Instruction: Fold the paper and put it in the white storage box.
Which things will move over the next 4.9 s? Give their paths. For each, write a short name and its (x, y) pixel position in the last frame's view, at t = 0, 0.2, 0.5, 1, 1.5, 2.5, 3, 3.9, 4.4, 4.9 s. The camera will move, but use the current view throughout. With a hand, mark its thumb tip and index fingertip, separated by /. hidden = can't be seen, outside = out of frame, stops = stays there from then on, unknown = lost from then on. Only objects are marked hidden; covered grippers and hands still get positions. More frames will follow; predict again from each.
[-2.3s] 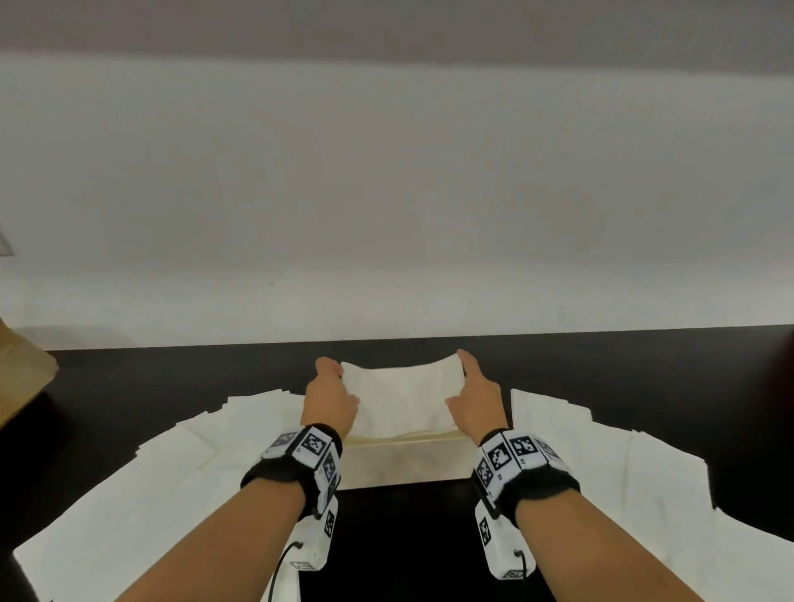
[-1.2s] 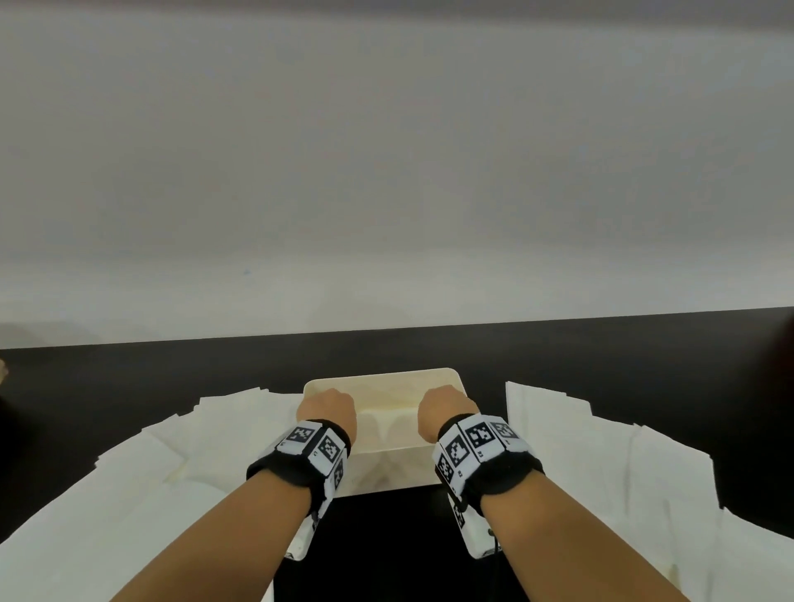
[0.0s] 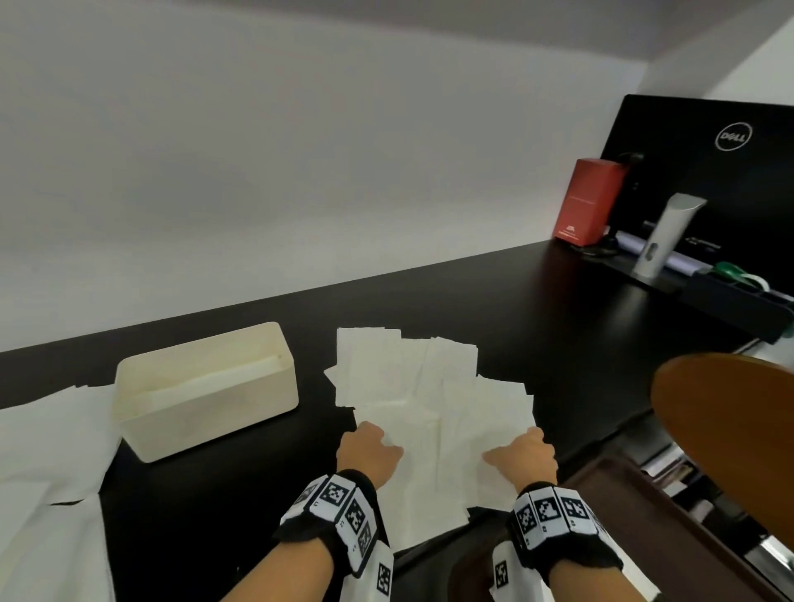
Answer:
white folded paper sheets: (484, 437) (485, 439) (489, 439) (494, 441) (495, 444) (448, 406) (331, 475) (240, 513) (259, 502) (255, 501)
left hand: (398, 442)/(378, 429) (423, 439)/(406, 424) (453, 441)/(431, 423) (454, 437)/(441, 432) (454, 433)/(457, 425) (440, 402)/(435, 395) (320, 454)/(319, 422) (191, 485)/(189, 467) (181, 531)/(160, 528) (171, 565)/(162, 531)
right hand: (487, 457)/(528, 440) (492, 454)/(529, 445) (493, 450)/(526, 446) (514, 457)/(527, 449) (512, 452)/(540, 444) (455, 422)/(447, 393) (317, 486)/(320, 449) (279, 548)/(281, 526) (331, 478)/(339, 465) (314, 480)/(316, 464)

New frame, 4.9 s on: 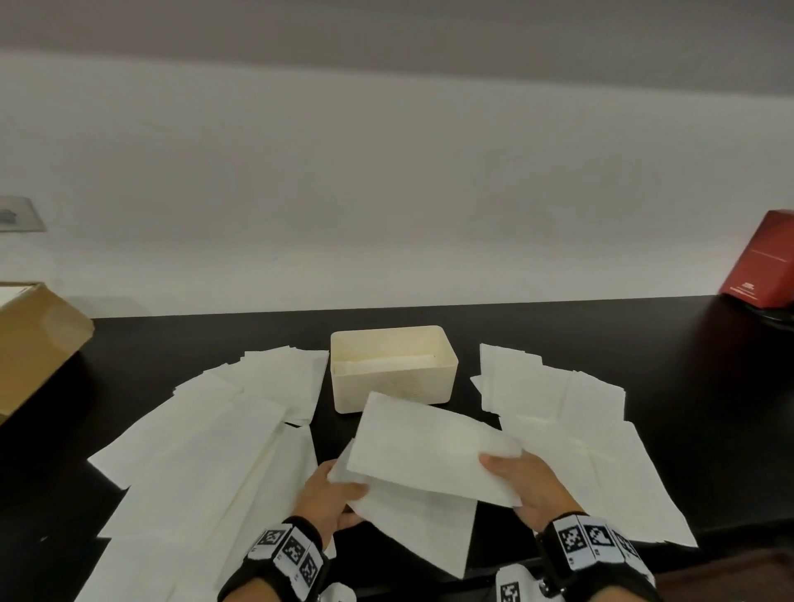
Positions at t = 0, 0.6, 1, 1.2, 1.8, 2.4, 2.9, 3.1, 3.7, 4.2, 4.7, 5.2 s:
white folded paper sheets: (426, 464) (402, 506) (410, 505) (407, 497) (432, 474) (430, 458) (425, 450) (424, 463) (423, 466) (419, 446) (407, 403) (386, 349)
left hand: (367, 490)/(357, 464) (336, 443)/(349, 458) (369, 473)/(372, 465) (362, 460)/(359, 451) (380, 478)/(383, 467) (387, 451)/(380, 439) (387, 443)/(378, 431) (387, 451)/(377, 432) (380, 426)/(380, 431) (378, 453)/(370, 442) (356, 404)/(346, 392) (337, 344)/(333, 329)
right hand: (478, 461)/(478, 449) (439, 518)/(437, 500) (443, 532)/(455, 482) (451, 495)/(457, 484) (475, 482)/(477, 463) (474, 467)/(476, 456) (466, 461)/(467, 447) (458, 472)/(465, 451) (462, 475)/(469, 458) (465, 463)/(464, 448) (451, 412)/(453, 396) (429, 339)/(430, 318)

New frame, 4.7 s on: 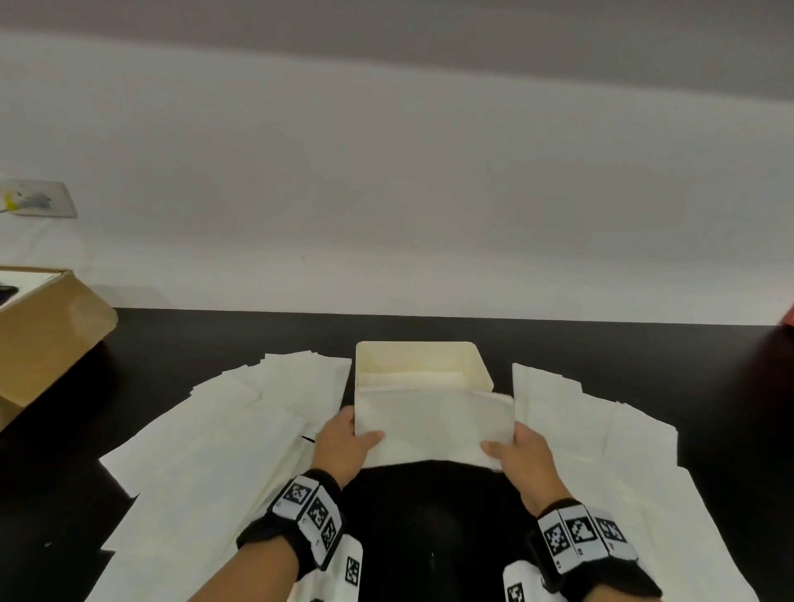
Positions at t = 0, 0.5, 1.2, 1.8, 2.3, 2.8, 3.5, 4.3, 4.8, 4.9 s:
white folded paper sheets: (434, 427) (415, 359) (420, 382) (412, 381) stops
white folded paper sheets: hidden hidden hidden hidden (637, 483) (634, 478) (663, 492) (660, 491) (665, 525) (669, 530)
left hand: (380, 428)/(371, 412) (363, 357)/(360, 340) (381, 375)/(377, 377) (479, 362)/(478, 354) (593, 487)/(574, 467) (604, 513)/(577, 483) (600, 535)/(546, 483) (572, 534)/(543, 504) stops
right hand: (485, 445)/(487, 426) (463, 358)/(464, 335) (458, 373)/(457, 374) (530, 391)/(530, 382) (686, 539)/(699, 527) (633, 471)/(679, 479) (678, 500)/(676, 500) (676, 509)/(704, 522) (690, 550)/(718, 552) (698, 555)/(715, 556)

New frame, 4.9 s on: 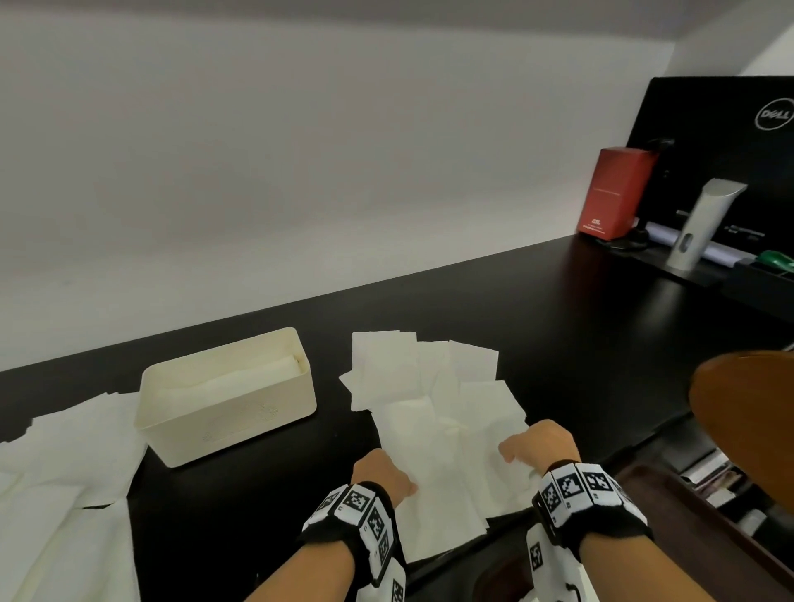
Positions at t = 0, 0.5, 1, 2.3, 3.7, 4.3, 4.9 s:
white folded paper sheets: (485, 443) (442, 382) (420, 466) (369, 480) (329, 490) (207, 364) (221, 386)
left hand: (409, 479)/(386, 464) (403, 477)/(399, 477) (398, 462)/(387, 472) (313, 470)/(321, 475) (285, 488)/(284, 477) (166, 370)/(148, 337) (169, 387)/(172, 392)
right hand: (508, 455)/(522, 450) (445, 405)/(451, 377) (437, 514)/(452, 487) (417, 456)/(413, 450) (388, 487)/(377, 480) (284, 333)/(272, 320) (274, 357)/(277, 361)

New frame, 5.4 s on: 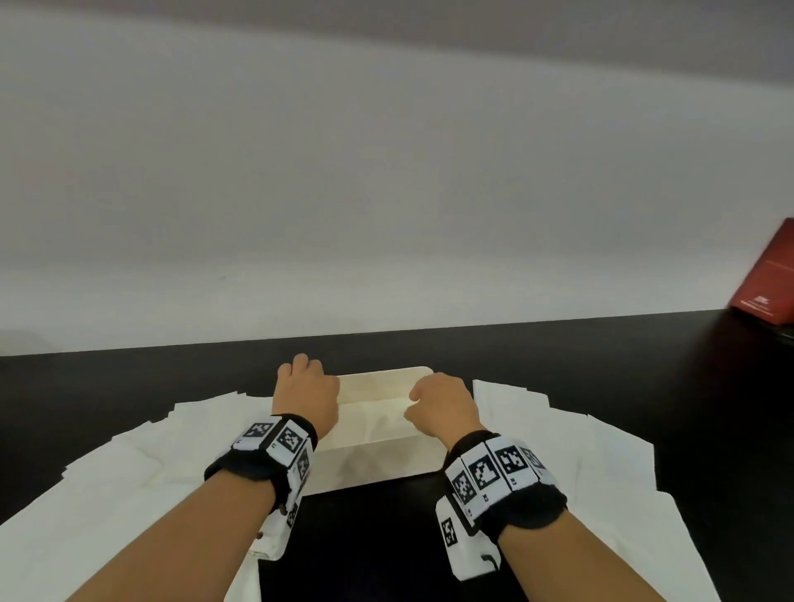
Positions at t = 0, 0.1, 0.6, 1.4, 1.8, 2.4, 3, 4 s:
white folded paper sheets: hidden hidden (617, 484) (622, 487) (624, 499) (661, 546) (655, 596) (595, 597)
left hand: (329, 390)/(332, 384) (354, 384)/(360, 372) (546, 503)/(532, 468) (590, 583)/(559, 529) outside/(569, 533) outside/(564, 536) (627, 582)/(569, 551) (544, 516)/(562, 520)
right hand: (418, 401)/(416, 398) (441, 411)/(439, 407) (652, 551)/(659, 553) (623, 501)/(651, 510) (612, 502)/(616, 514) outside/(688, 580) outside (599, 537)/(582, 533)

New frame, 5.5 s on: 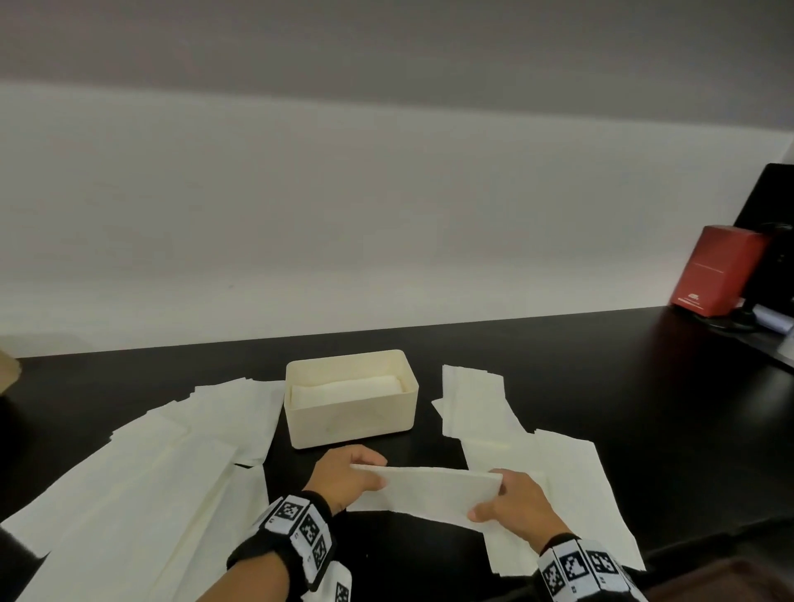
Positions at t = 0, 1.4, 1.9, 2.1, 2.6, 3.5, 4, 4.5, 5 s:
white folded paper sheets: (424, 492) (414, 474) (361, 379) (352, 380) (347, 392) stops
white folded paper sheets: (577, 490) (577, 490) (577, 490) (577, 490) (577, 490) (577, 490) (563, 495) (581, 465) (510, 458)
left hand: (383, 481)/(386, 464) (365, 470)/(355, 463) (321, 372)/(301, 357) (306, 373)/(301, 367) (302, 383)/(300, 389) (535, 487)/(517, 469) (558, 517)/(528, 493) (557, 515)/(532, 494) (499, 420)/(501, 427)
right hand: (465, 516)/(473, 490) (461, 470)/(466, 459) (419, 362)/(419, 343) (399, 365)/(389, 363) (384, 380)/(383, 387) (572, 510)/(625, 505) (573, 522)/(597, 520) (606, 475)/(612, 482) (519, 437)/(518, 414)

